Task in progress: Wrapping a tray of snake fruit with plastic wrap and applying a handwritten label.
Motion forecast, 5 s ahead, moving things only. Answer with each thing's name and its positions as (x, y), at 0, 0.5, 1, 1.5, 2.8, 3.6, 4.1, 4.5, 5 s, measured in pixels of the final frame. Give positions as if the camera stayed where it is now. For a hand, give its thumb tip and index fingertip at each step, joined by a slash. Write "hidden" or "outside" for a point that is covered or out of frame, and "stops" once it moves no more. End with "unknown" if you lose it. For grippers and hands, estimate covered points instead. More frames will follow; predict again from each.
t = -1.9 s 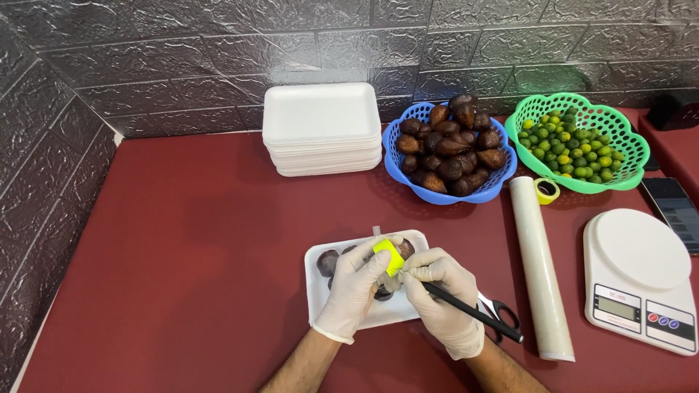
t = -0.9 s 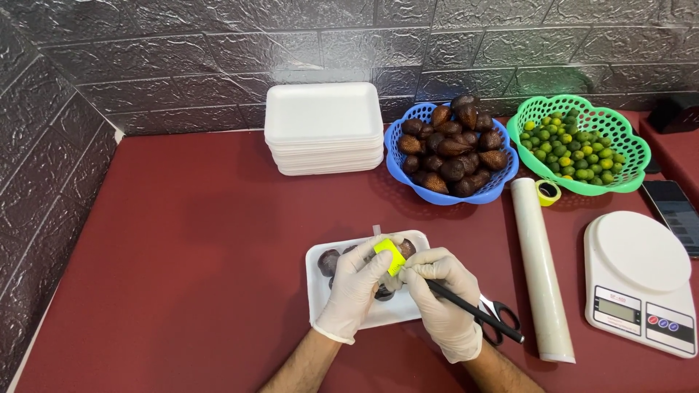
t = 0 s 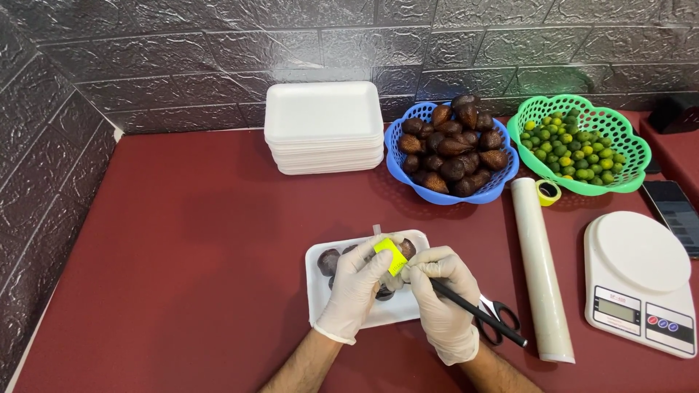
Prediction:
yellow label roll: (390, 255) (390, 256) (391, 256) (390, 255) (403, 298) (393, 258) (392, 248) (392, 246) (393, 256)
black pen: (469, 307) (471, 309) (471, 310) (482, 312) (481, 248) (483, 238) (486, 232) (508, 244) (508, 244)
clear pen cap: (377, 229) (377, 229) (377, 229) (377, 229) (416, 265) (462, 216) (475, 217) stops
left hand: (391, 251)/(401, 242) (390, 251)/(402, 243) (391, 251)/(402, 242) (391, 251)/(401, 238) (404, 307)/(425, 291) (397, 263)/(410, 237) (382, 244)/(402, 223) (386, 243)/(402, 224) (395, 250)/(410, 239)
right hand: (414, 270)/(421, 280) (415, 267)/(421, 281) (419, 269)/(426, 279) (415, 268)/(425, 279) (436, 241)/(416, 263) (470, 244)/(455, 222) (503, 261)/(468, 230) (423, 261)/(422, 242) (406, 268)/(402, 249)

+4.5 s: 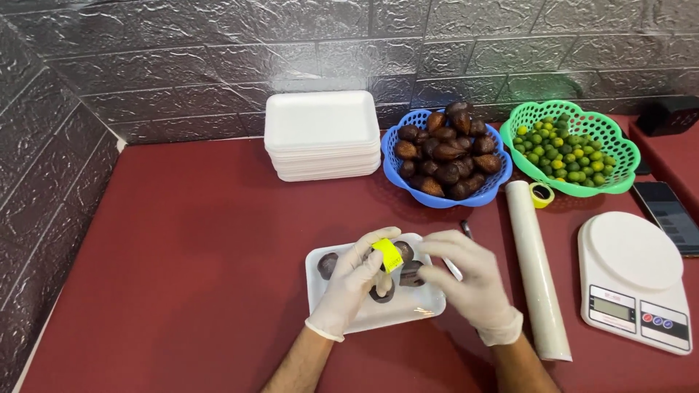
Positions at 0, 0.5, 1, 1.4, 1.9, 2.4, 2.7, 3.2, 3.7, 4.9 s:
yellow label roll: (387, 254) (388, 263) (385, 267) (385, 269) (384, 270) (385, 270) (386, 271) (385, 270) (383, 264) (382, 265)
left hand: (380, 251)/(397, 232) (390, 258)/(405, 247) (392, 260)/(400, 249) (391, 260)/(399, 254) (390, 259)/(399, 253) (392, 261)/(403, 253) (390, 260)/(402, 256) (388, 265)/(399, 257) (393, 267)/(396, 253) (389, 269)/(392, 254)
right hand: (418, 268)/(416, 250) (401, 275)/(397, 257) (402, 274)/(399, 257) (400, 277)/(398, 259) (408, 271)/(398, 259) (405, 271)/(395, 260) (401, 275)/(396, 269) (401, 281)/(399, 264) (394, 279)/(403, 267) (413, 267)/(408, 270)

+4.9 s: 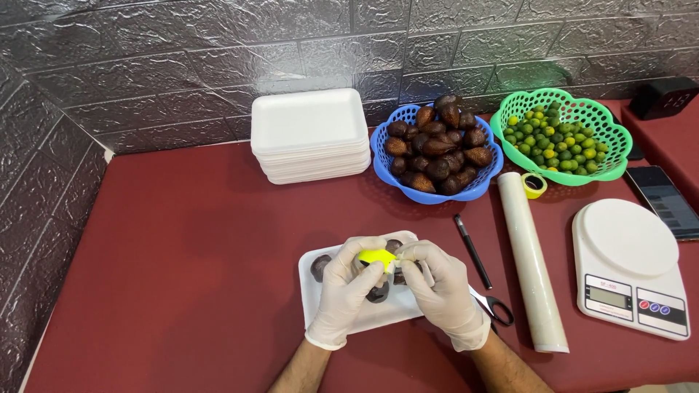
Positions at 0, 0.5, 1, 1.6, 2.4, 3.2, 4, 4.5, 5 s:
yellow label roll: (375, 261) (376, 262) (377, 265) (378, 266) (326, 236) (329, 238) (335, 239) (387, 242) (480, 219)
small yellow handwritten label: (392, 265) (395, 267) (397, 272) (398, 272) hidden (370, 275) (371, 277) (372, 273) (373, 270)
left hand: (382, 265)/(384, 249) (382, 266)/(385, 247) (384, 267)/(388, 249) (383, 270)/(390, 251) (330, 240)/(329, 219) (334, 240)/(327, 220) (340, 243)/(336, 223) (387, 262)/(388, 227) (329, 266)/(323, 230)
right hand: (406, 261)/(401, 264) (408, 262)/(402, 265) (409, 263)/(405, 270) (407, 261)/(402, 267) (395, 265)/(395, 266) (383, 266)/(381, 265) (397, 277)/(376, 278) (398, 260)/(390, 241) (481, 231)/(482, 219)

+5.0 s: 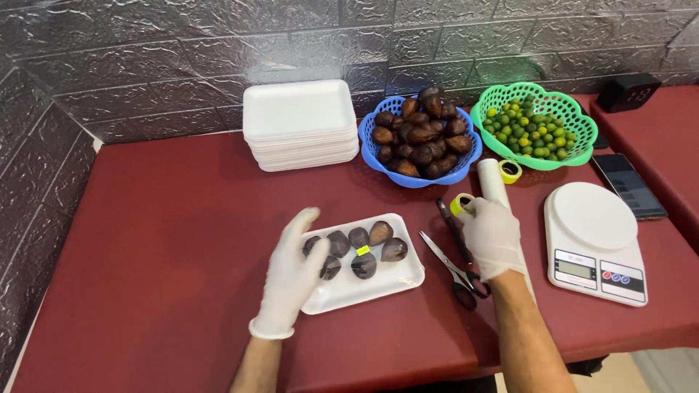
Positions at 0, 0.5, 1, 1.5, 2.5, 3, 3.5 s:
wrapped white tray of snake fruit: (358, 263) (358, 263) (359, 260) (349, 258) (202, 212) (175, 174) (171, 157)
small yellow handwritten label: (363, 250) (363, 250) (363, 248) (353, 243) (202, 199) (174, 162) (170, 144)
left hand: (322, 243)/(316, 210) (296, 268)/(286, 249) (295, 269)/(292, 248) (282, 257)/(276, 242) (132, 199)/(131, 202) (119, 154)/(120, 161) (113, 144)/(127, 146)
right hand: (464, 214)/(465, 203) (459, 213)/(462, 199) (423, 251)/(416, 232) (410, 251)/(408, 230) (258, 222)/(255, 205) (224, 185)/(224, 172) (216, 160)/(216, 156)

